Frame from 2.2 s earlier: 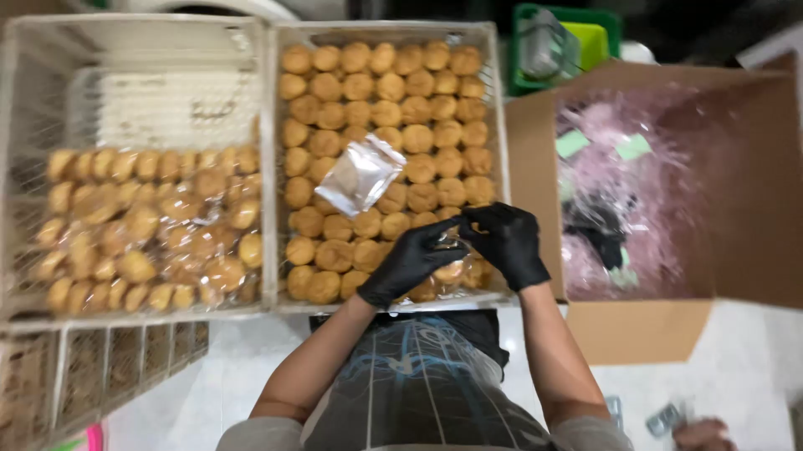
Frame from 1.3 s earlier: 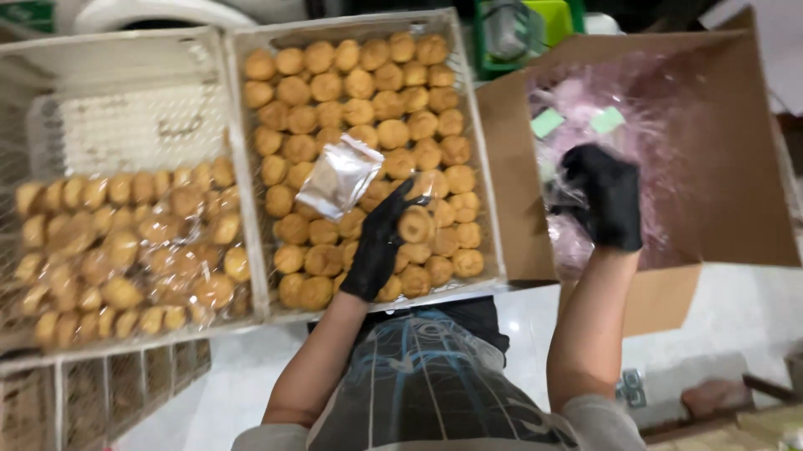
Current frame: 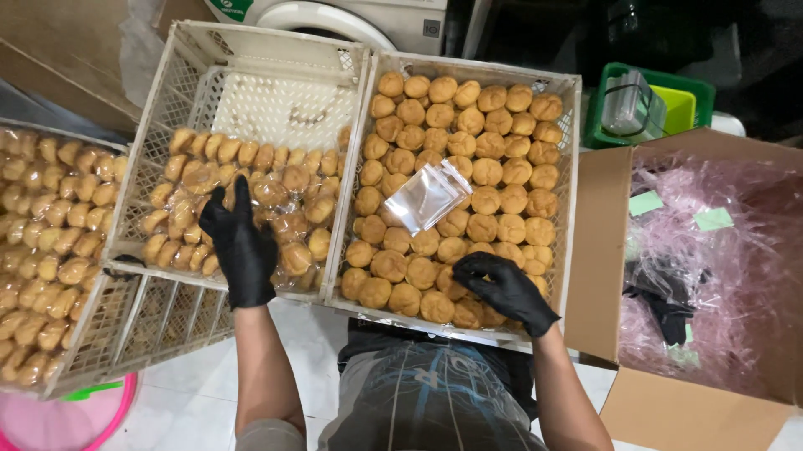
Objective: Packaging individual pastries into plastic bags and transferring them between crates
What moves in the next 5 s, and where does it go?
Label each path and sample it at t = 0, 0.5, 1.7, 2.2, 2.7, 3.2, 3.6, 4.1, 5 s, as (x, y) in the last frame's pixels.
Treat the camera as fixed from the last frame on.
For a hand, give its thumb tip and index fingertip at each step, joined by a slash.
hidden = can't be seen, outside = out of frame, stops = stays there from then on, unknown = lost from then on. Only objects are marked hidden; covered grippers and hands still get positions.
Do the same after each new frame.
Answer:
round golden pastry: hidden (452, 278) (462, 277) (487, 253) (490, 252) (497, 237) (492, 246) (492, 254) (471, 270)
small clear plastic bag: hidden hidden hidden (414, 197) (470, 253) (479, 257) (477, 259) (481, 264) (472, 274)
left hand: (267, 225)/(240, 178) (434, 201)/(394, 166) (398, 193)/(408, 178) (408, 179)/(407, 168) (472, 248)/(483, 237) (483, 258)/(479, 229) (486, 267)/(480, 229) (493, 273)/(488, 237) (495, 286)/(495, 253)
right hand: (462, 280)/(457, 273) (446, 288)/(449, 267) (458, 289)/(457, 266) (477, 261)/(492, 236) (499, 236)/(515, 236) (497, 245)/(518, 226) (494, 258)/(511, 238) (514, 263)/(515, 252) (496, 280)/(487, 265)

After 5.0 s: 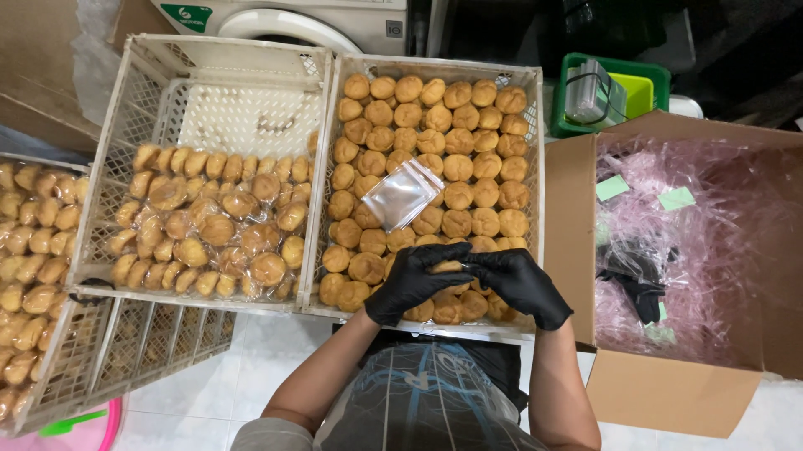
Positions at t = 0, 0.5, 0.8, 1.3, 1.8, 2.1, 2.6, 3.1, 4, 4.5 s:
round golden pastry: (448, 266) (450, 275) (452, 283) (459, 289) (450, 268) (450, 273) (449, 261) (440, 256) (359, 259) hidden
small clear plastic bag: (449, 269) (450, 271) (454, 277) (459, 281) (453, 262) (454, 270) (451, 259) (440, 255) (361, 257) hidden
left hand: (472, 280)/(469, 248) (465, 260)/(463, 233) (470, 270)/(471, 242) (477, 267)/(481, 247) (451, 242)/(460, 223) (455, 248)/(462, 228) (443, 229)/(458, 220) (435, 231)/(443, 220) (358, 262)/(353, 212) (281, 213)/(142, 181)
right hand: (473, 274)/(464, 260) (469, 258)/(464, 245) (473, 251)/(481, 241) (474, 255)/(487, 250) (650, 231)/(649, 221) (740, 191)/(753, 174) (463, 261)/(476, 242) (457, 254)/(473, 237) (440, 282)/(434, 283) (456, 271)/(481, 200)

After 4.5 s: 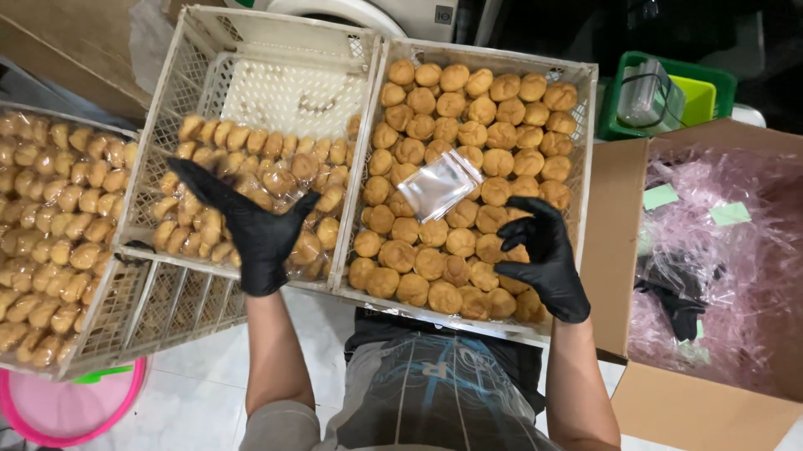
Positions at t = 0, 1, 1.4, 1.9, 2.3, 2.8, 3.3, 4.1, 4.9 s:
round golden pastry: hidden hidden hidden hidden hidden hidden (465, 244) (501, 203) (474, 202)
small clear plastic bag: hidden hidden hidden hidden hidden (441, 181) (441, 181) (475, 211) (459, 216)
left hand: (322, 192)/(193, 148) (483, 214)/(493, 210) (485, 220)/(485, 230) (490, 236)/(488, 189) (480, 186)/(418, 106) (431, 180)/(428, 165) (426, 167)/(438, 156) (477, 220)/(486, 204) (462, 215)/(455, 193)
right hand: (492, 265)/(526, 196) (527, 220)/(499, 161) (480, 235)/(485, 175) (501, 225)/(532, 163) (508, 233)/(571, 171) (450, 304)/(450, 278) (459, 260)/(468, 227) (503, 200)/(529, 197) (470, 218)/(488, 186)

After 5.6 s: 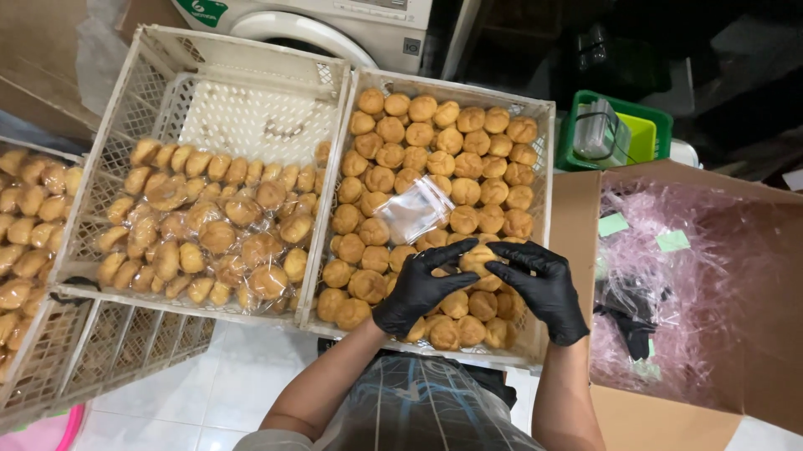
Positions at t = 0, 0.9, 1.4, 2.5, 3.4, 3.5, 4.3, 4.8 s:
round golden pastry: (478, 261) (478, 294) (466, 276) (477, 279) (246, 225) stops
small clear plastic bag: (467, 271) (480, 291) (471, 277) (476, 276) hidden hidden hidden hidden
left hand: (485, 280)/(477, 241) (500, 287)/(503, 252) (471, 260)/(476, 232) (458, 253)/(468, 241) (432, 227)/(397, 174) (424, 206)/(395, 163) (401, 194)/(405, 185) (403, 185)/(405, 166)
right hand: (483, 265)/(490, 245) (492, 258)/(505, 255) (768, 306)/(762, 292) (494, 268)/(489, 259) (417, 325)/(410, 302) (408, 328)/(407, 306) (383, 329)/(383, 286) (392, 336)/(388, 309)

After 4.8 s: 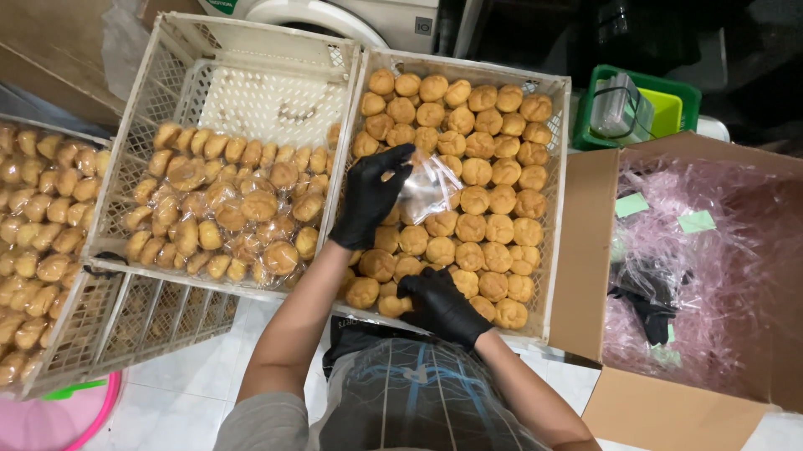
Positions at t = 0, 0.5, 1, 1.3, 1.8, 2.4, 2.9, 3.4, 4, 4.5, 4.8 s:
round golden pastry: (394, 303) (478, 228) (477, 229) (478, 235) (476, 246) (462, 258) (467, 276) (494, 283) (511, 294) (495, 263) (493, 247)
small clear plastic bag: (424, 183) (456, 235) (461, 242) (464, 248) (466, 255) (462, 262) (469, 268) (499, 275) (517, 285) (499, 259) (495, 244)
left hand: (412, 167)/(414, 147) (454, 237)/(459, 215) (465, 242)/(467, 219) (467, 253)/(461, 219) (472, 264)/(468, 230) (486, 273)/(482, 239) (476, 272)/(484, 240) (493, 275)/(503, 243) (512, 283)/(523, 250) (485, 248)/(490, 219) (476, 234)/(491, 213)
right hand: (401, 317)/(398, 291) (478, 228)/(502, 208) (491, 235)/(499, 220) (488, 241)/(502, 221) (488, 253)/(496, 234) (482, 262)/(478, 250) (482, 254)/(492, 242) (511, 256)/(523, 245) (521, 252)/(538, 258) (778, 255)/(782, 238) (607, 253)/(600, 235)

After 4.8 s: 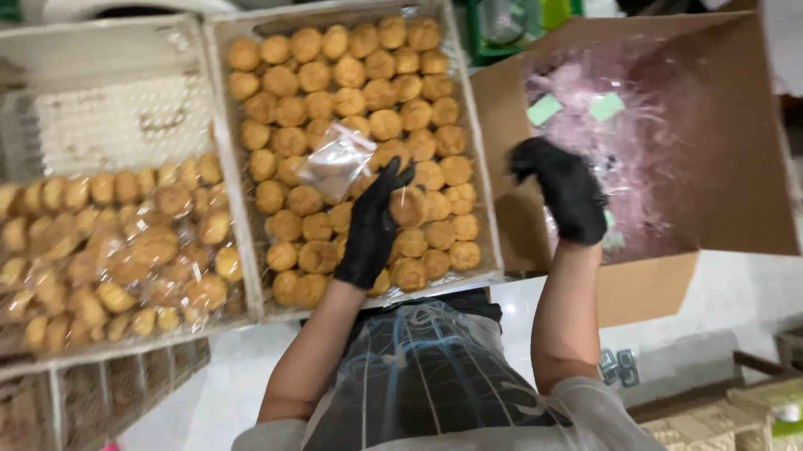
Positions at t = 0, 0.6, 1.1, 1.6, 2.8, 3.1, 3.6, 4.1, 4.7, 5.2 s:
round golden pastry: (409, 207) (389, 230) (227, 249) (72, 268) stops
small clear plastic bag: (409, 203) (388, 228) (227, 248) (72, 268) stops
round golden pastry: hidden hidden hidden hidden (391, 194) (391, 199) (382, 203) (375, 191) (383, 196) (388, 212)
small clear plastic bag: hidden hidden hidden hidden (317, 178) (366, 215) (366, 219) (369, 221) (374, 237) (374, 231)
left hand: (394, 195)/(402, 166) (372, 204)/(374, 189) (118, 231)/(57, 209) (280, 167)/(202, 135) (325, 175)/(326, 159) (380, 210)/(359, 192) (367, 216)/(366, 193) (381, 214)/(355, 183) (389, 216)/(366, 185) (397, 228)/(377, 194)
right hand: (528, 168)/(517, 152) (417, 211)/(408, 202) (414, 201)/(400, 192) (342, 274)/(330, 238) (384, 200)/(394, 163) (389, 193)/(407, 177) (395, 194)/(396, 186) (395, 198)/(399, 177) (401, 202)/(403, 178) (401, 205)/(398, 190)

